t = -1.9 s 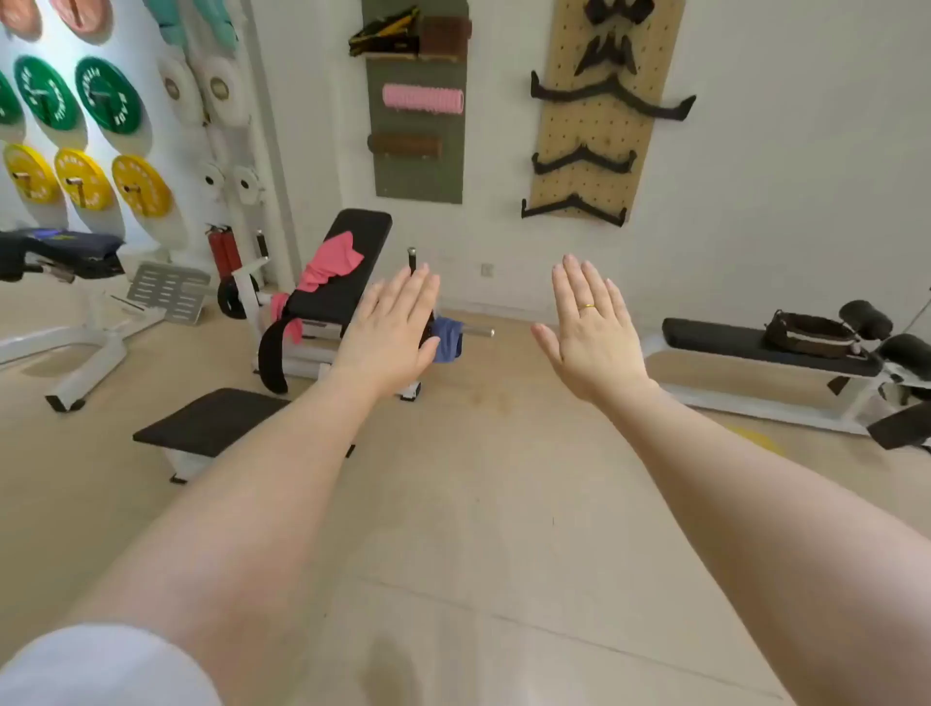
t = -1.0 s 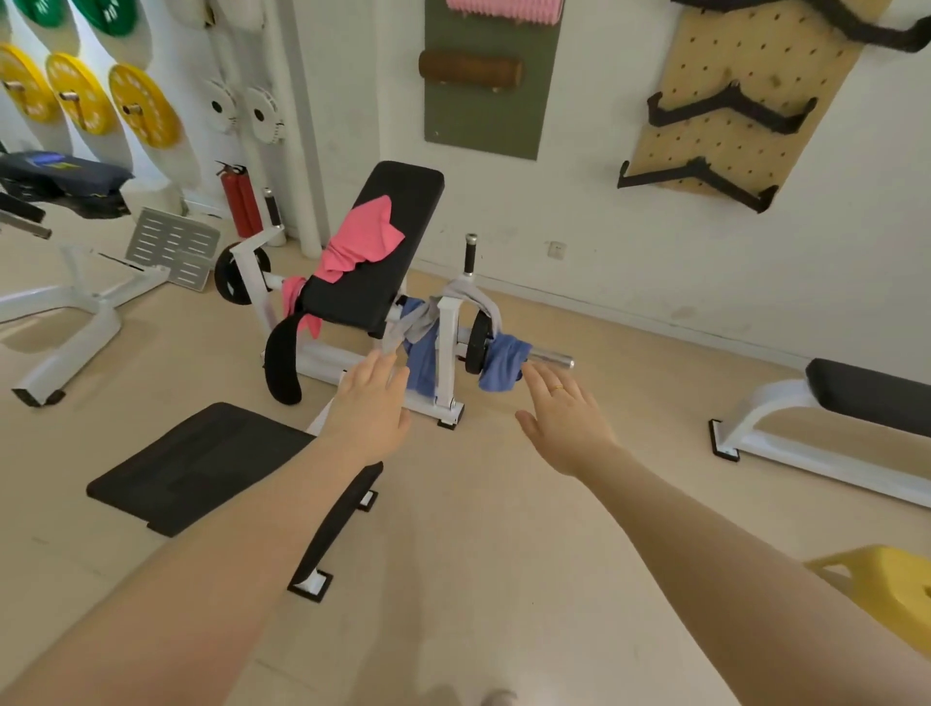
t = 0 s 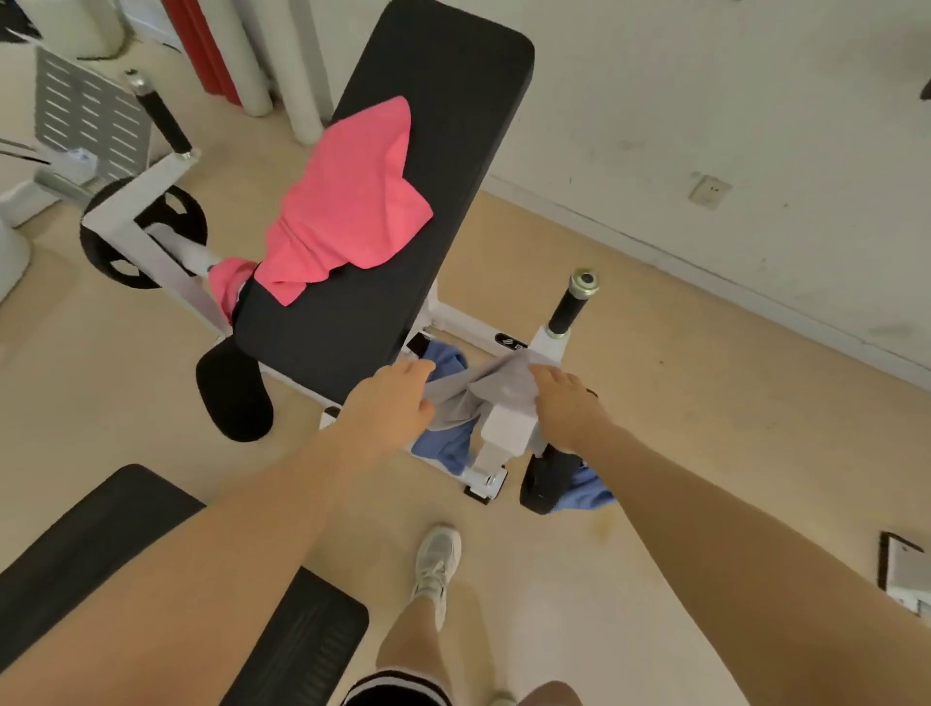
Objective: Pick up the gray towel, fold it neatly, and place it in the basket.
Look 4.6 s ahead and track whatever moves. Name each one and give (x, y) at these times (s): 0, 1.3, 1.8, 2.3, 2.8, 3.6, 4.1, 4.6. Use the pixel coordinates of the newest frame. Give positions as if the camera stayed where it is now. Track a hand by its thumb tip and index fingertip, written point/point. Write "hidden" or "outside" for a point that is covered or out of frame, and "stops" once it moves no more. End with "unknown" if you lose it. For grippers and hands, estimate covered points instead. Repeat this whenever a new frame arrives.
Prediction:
gray towel: (487, 386) (541, 361) (583, 359) (894, 527) outside outside outside outside
left hand: (425, 392)/(424, 371) (598, 275)/(586, 266) (696, 276)/(698, 285) outside outside outside outside outside
right hand: (547, 400)/(529, 361) (651, 283)/(662, 258) (663, 317)/(682, 249) outside outside outside outside outside

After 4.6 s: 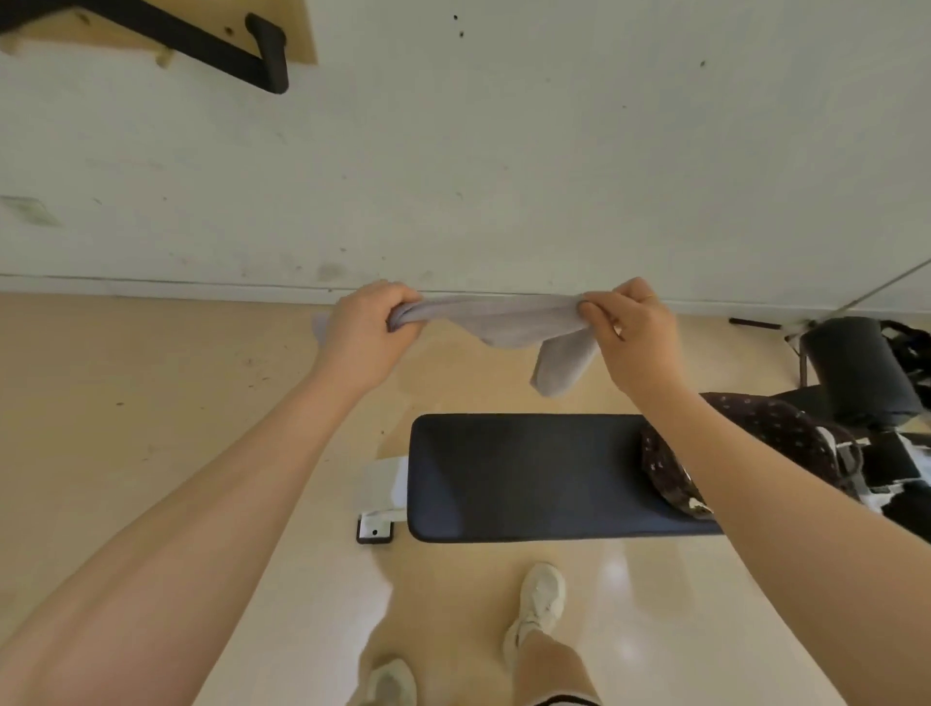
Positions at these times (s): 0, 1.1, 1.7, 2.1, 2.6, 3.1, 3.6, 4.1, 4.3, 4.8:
gray towel: (502, 323) (510, 503) (501, 508) (509, 499) (516, 490) (540, 504) (526, 487) (537, 482) (528, 485) (503, 491)
left hand: (415, 314)/(420, 307) (439, 554)/(461, 528) (384, 560)/(394, 562) (510, 514)/(513, 485) (529, 499)/(505, 463) (563, 534)/(532, 477) (516, 460)/(501, 431) (466, 403)/(457, 401) (467, 405)/(463, 393) (375, 490)/(378, 479)
right hand: (590, 301)/(580, 299) (557, 536)/(572, 545) (523, 551)/(531, 554) (576, 497)/(566, 487) (637, 522)/(630, 521) (617, 588)/(637, 580) (607, 450)/(593, 420) (618, 412)/(612, 406) (578, 407)/(572, 394) (394, 460)/(385, 460)

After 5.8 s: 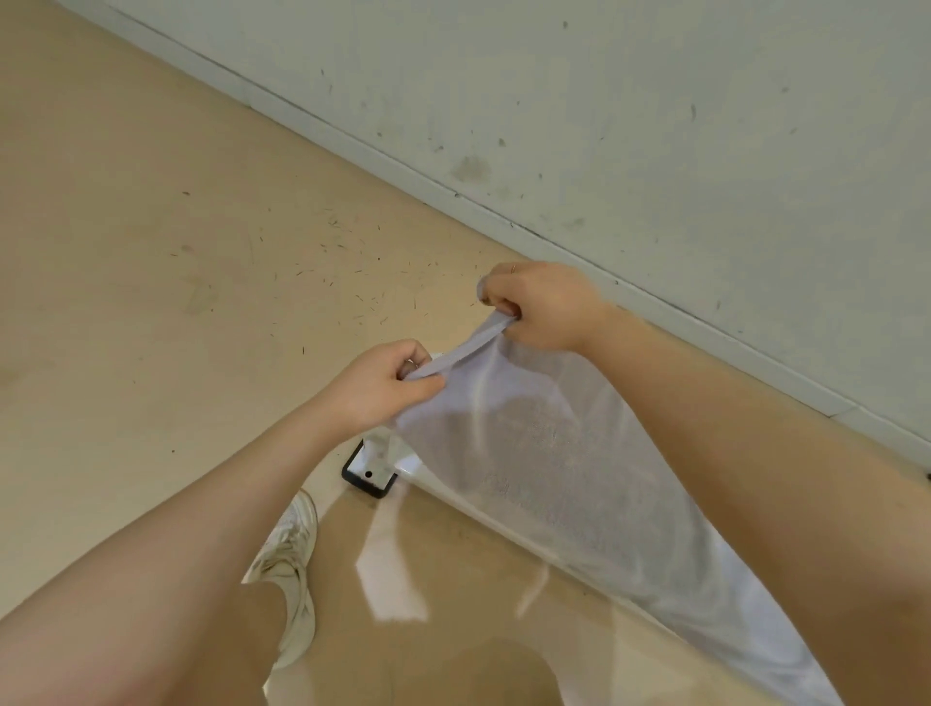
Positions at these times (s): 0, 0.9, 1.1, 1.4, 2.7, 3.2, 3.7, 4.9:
gray towel: (596, 495) (570, 510) (502, 453) (571, 469) (676, 523) (661, 509) (674, 511) (681, 496)
left hand: (447, 379)/(432, 382) (406, 363)/(392, 382) (335, 303)/(326, 327) (451, 341)/(440, 358) (795, 441)/(797, 453) (669, 347)/(648, 348) (655, 353)/(639, 350) (638, 316)/(629, 309)
right hand: (517, 316)/(513, 315) (510, 238)/(503, 243) (452, 214)/(464, 202) (556, 232)/(559, 193) (875, 473)/(870, 454) (848, 488)/(842, 475) (827, 452)/(835, 478) (845, 430)/(858, 438)

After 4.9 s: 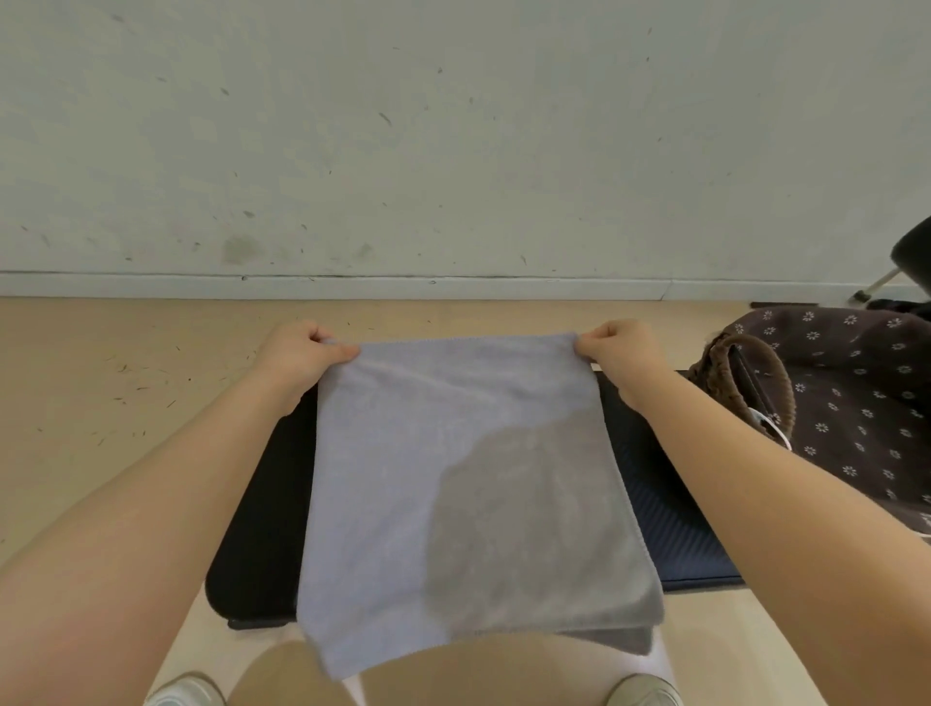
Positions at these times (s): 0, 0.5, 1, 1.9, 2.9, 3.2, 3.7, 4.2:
gray towel: (473, 488) (472, 500) (470, 520) (477, 533) (476, 526) (486, 518) (485, 532) (500, 568)
left hand: (358, 345)/(339, 346) (382, 422)/(378, 412) outside/(397, 646) (353, 674)/(370, 618) (326, 605)/(307, 619) (332, 604)/(341, 618) (338, 624)/(344, 636) (331, 664)/(309, 644)
right hand: (579, 347)/(584, 351) (611, 431)/(608, 424) (651, 575)/(655, 589) (652, 606)/(671, 611) (626, 576)/(654, 618) (628, 606)/(659, 637) (633, 584)/(614, 584) (663, 653)/(673, 616)

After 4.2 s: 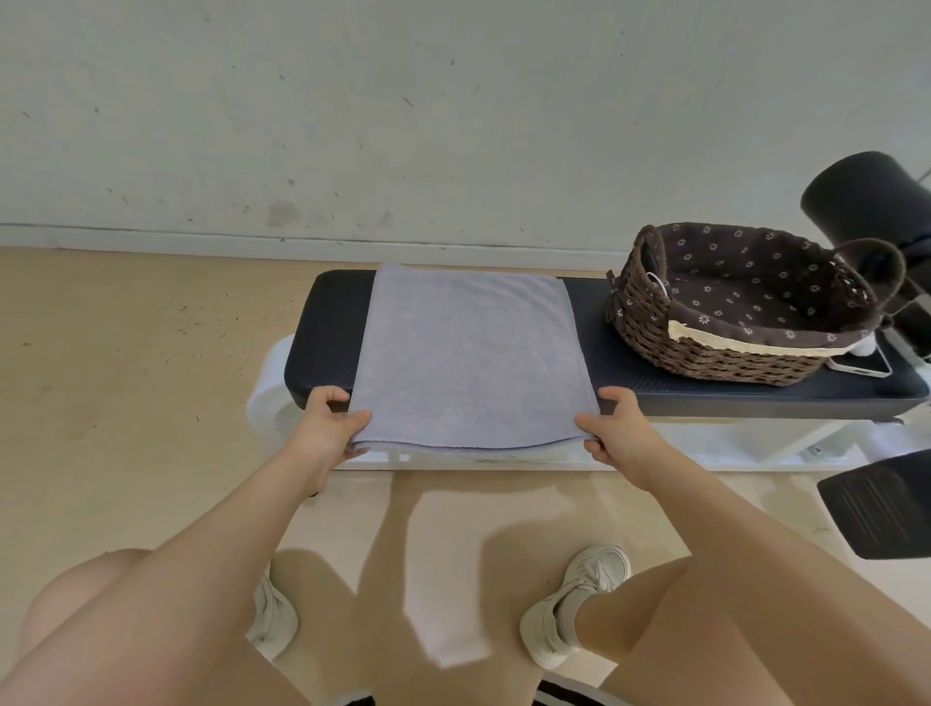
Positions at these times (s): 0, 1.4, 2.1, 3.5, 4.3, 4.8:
gray towel: (474, 361) (481, 331) (480, 326) (475, 324) (447, 316) (435, 317)
left hand: (366, 411)/(353, 400) (383, 284)/(396, 291) (391, 266)/(384, 289) (480, 321)/(465, 289) (471, 314)/(476, 296) (440, 299)/(450, 293)
right hand: (578, 418)/(588, 400) (579, 300)/(583, 306) (569, 288)/(572, 304) (572, 322)/(581, 328) (482, 295)/(484, 285) (443, 311)/(441, 312)

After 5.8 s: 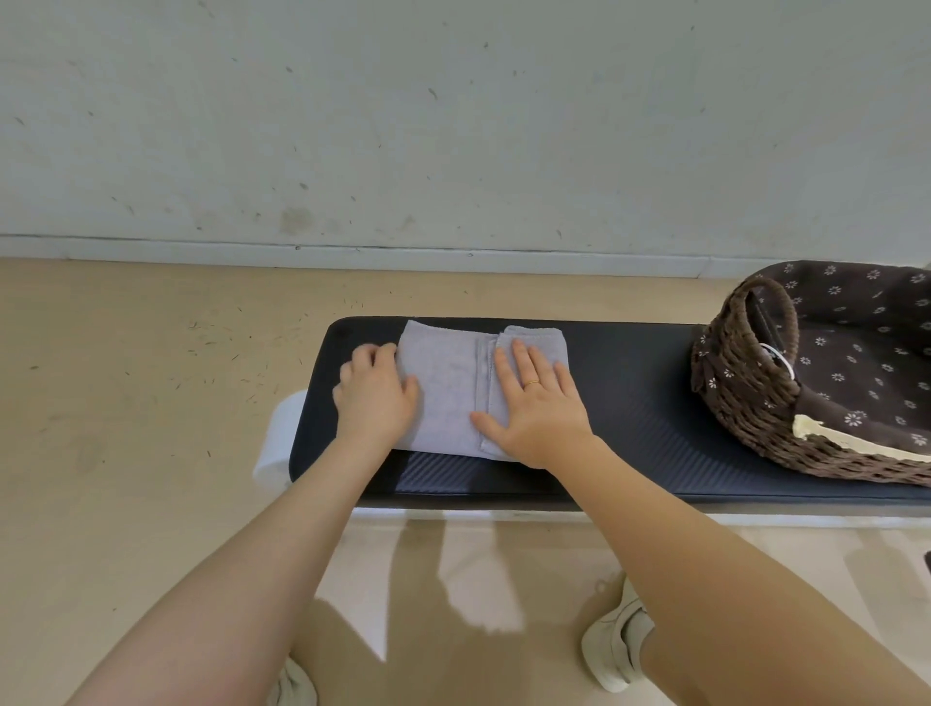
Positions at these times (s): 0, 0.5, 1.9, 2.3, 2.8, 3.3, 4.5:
gray towel: (473, 390) (484, 385) (531, 398) (525, 399) (536, 383) (667, 369) outside
left hand: (408, 369)/(388, 338) (454, 361)/(438, 347) (570, 453)/(541, 337) (522, 360)/(519, 357) (542, 384)/(539, 378) (629, 377)/(621, 335) (914, 339)/(894, 324)
right hand: (474, 407)/(499, 344) (473, 406)/(500, 343) (538, 418)/(562, 360) (548, 432)/(547, 421) (561, 427)/(568, 409) (744, 372)/(724, 351) outside

